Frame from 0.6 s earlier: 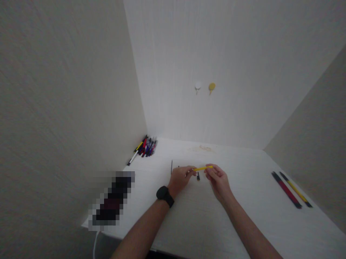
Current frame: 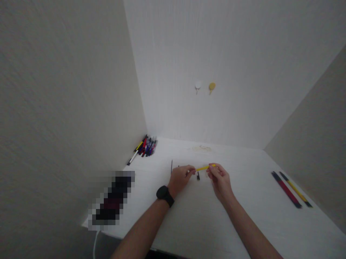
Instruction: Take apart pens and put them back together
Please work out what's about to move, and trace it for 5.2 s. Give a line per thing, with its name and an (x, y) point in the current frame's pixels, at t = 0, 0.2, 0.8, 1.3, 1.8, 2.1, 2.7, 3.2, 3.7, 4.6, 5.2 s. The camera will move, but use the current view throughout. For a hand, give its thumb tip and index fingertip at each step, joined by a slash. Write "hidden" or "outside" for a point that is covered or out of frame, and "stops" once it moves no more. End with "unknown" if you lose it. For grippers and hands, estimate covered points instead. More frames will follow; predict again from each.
yellow pen barrel: (206, 168) (208, 167) (206, 172) (206, 173) stops
small white pen clicker piece: (196, 170) (195, 168) (189, 163) (197, 173) (197, 173) (196, 172) (194, 175) stops
left hand: (195, 171)/(196, 172) (193, 168)/(193, 168) (188, 164)/(188, 164) (197, 173)/(197, 172) (198, 174)/(197, 173) (195, 173)/(198, 171) (195, 175)/(194, 174) (188, 164)/(187, 164) (173, 158)/(174, 163) (169, 159)/(164, 165) (169, 156)/(164, 162)
right hand: (210, 167)/(210, 165) (213, 166)/(212, 166) (207, 179)/(207, 179) (201, 174)/(200, 177) (201, 173)/(201, 176) (214, 171)/(215, 174) (212, 175)/(213, 177) (216, 173)/(217, 177) (221, 171)/(225, 179) (226, 176)/(227, 184) (223, 168)/(224, 176)

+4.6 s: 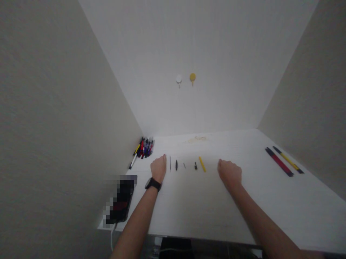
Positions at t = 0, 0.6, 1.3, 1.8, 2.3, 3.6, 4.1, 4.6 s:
left hand: (165, 157)/(163, 162) (166, 154)/(163, 160) (180, 160)/(179, 163) (190, 167)/(190, 164) (192, 171)/(191, 169) (189, 164)/(192, 162) stops
right hand: (220, 161)/(223, 168) (217, 154)/(221, 162) (215, 156)/(220, 163) (212, 157)/(213, 160) (209, 162)/(209, 162) (209, 157)/(207, 157) (207, 159)/(204, 159) (199, 163)/(199, 166)

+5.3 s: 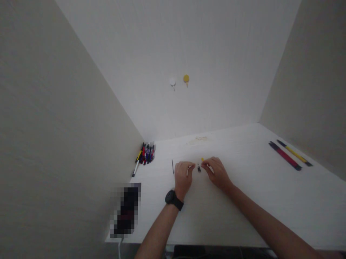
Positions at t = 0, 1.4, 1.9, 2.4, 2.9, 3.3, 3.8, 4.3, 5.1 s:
yellow pen barrel: (204, 162) (204, 162) (204, 162) (205, 163) (205, 161) (201, 166) (200, 167) (201, 165) (210, 157)
small white pen clicker piece: (196, 165) (195, 166) (197, 165) (191, 159) (187, 158) (188, 160) (191, 163) hidden hidden
left hand: (193, 166)/(194, 166) (191, 165)/(192, 166) (195, 168)/(196, 166) (189, 164)/(190, 161) (186, 163)/(185, 159) (186, 162)/(185, 161) (189, 164)/(189, 164) (187, 164)/(190, 162) (172, 166)/(171, 164)
right hand: (202, 165)/(203, 166) (201, 168)/(199, 170) (199, 170)/(198, 171) (205, 163)/(209, 163) (207, 160)/(204, 161) (202, 165)/(201, 165) (201, 166)/(200, 167) (202, 165)/(201, 165) (210, 158)/(210, 158)

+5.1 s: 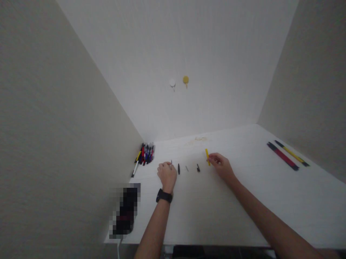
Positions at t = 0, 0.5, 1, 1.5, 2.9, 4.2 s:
yellow pen barrel: (208, 157) (208, 157) (204, 163) (201, 171) (200, 174) (204, 165)
thin dark ink refill: (171, 163) (173, 165) (171, 160) (180, 164) (189, 167) (194, 152)
left hand: (171, 166)/(170, 165) (169, 166)/(170, 167) (171, 160)/(174, 161) (177, 160)/(178, 162) (186, 165)/(192, 167) (188, 168)/(189, 168)
right hand: (208, 158)/(208, 158) (208, 158)/(208, 158) (204, 164)/(203, 162) (202, 172)/(200, 172) (201, 175)/(198, 175) (204, 165)/(203, 167)

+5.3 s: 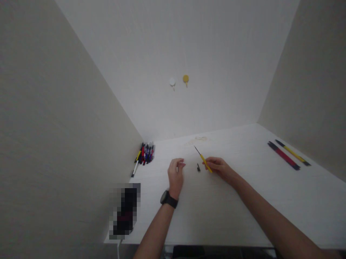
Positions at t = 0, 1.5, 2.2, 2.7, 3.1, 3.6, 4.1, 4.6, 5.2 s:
yellow pen barrel: (206, 163) (204, 169) (202, 173) (202, 173) (203, 173) (203, 172) (203, 172) stops
thin dark ink refill: (197, 150) (193, 159) (188, 165) (189, 165) (190, 166) (191, 166) (191, 165) (193, 157) (192, 160)
black pen grip tip: (180, 172) (180, 172) (180, 172) (180, 172) hidden hidden hidden (178, 167) (174, 161)
left hand: (182, 164)/(184, 161) (183, 163)/(185, 164) (180, 161)/(178, 161) (182, 162)/(180, 161) (187, 164)/(187, 163) (189, 164)/(189, 166) (189, 165)/(189, 164) (180, 165)/(178, 165) (172, 159)/(173, 161)
right hand: (206, 163)/(204, 165) (203, 169)/(203, 170) (202, 173)/(201, 174) (201, 173)/(201, 175) (202, 172)/(201, 174) (202, 173)/(201, 174) (202, 172)/(200, 173) (203, 167)/(202, 168) (203, 169)/(202, 170)

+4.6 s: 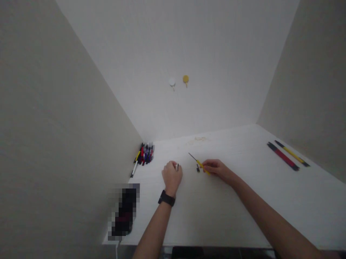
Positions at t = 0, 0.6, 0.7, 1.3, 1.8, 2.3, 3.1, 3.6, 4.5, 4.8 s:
yellow pen barrel: (204, 168) (203, 169) (203, 170) (201, 173) (201, 173) (201, 173) (204, 177) (205, 178) (206, 181) (206, 182)
thin dark ink refill: (192, 157) (191, 160) (190, 161) (187, 166) (187, 166) (189, 167) hidden hidden hidden hidden
black pen grip tip: (178, 167) (173, 161) (174, 161) (177, 162) (178, 161) (182, 163) (190, 169) (192, 170) stops
left hand: (179, 166)/(177, 165) (172, 159)/(173, 161) (171, 158)/(173, 162) (174, 159)/(176, 165) (175, 158)/(177, 164) (181, 160)/(181, 162) (190, 168)/(189, 167) (192, 169)/(191, 167) (193, 171)/(192, 169) (193, 171)/(192, 170)
right hand: (203, 167)/(202, 169) (202, 170)/(201, 170) (202, 171)/(201, 171) (201, 173)/(200, 174) (200, 173)/(200, 174) (200, 173)/(199, 174) (201, 175)/(201, 180) (200, 177)/(202, 176) (199, 177)/(199, 181) (199, 179)/(202, 183)

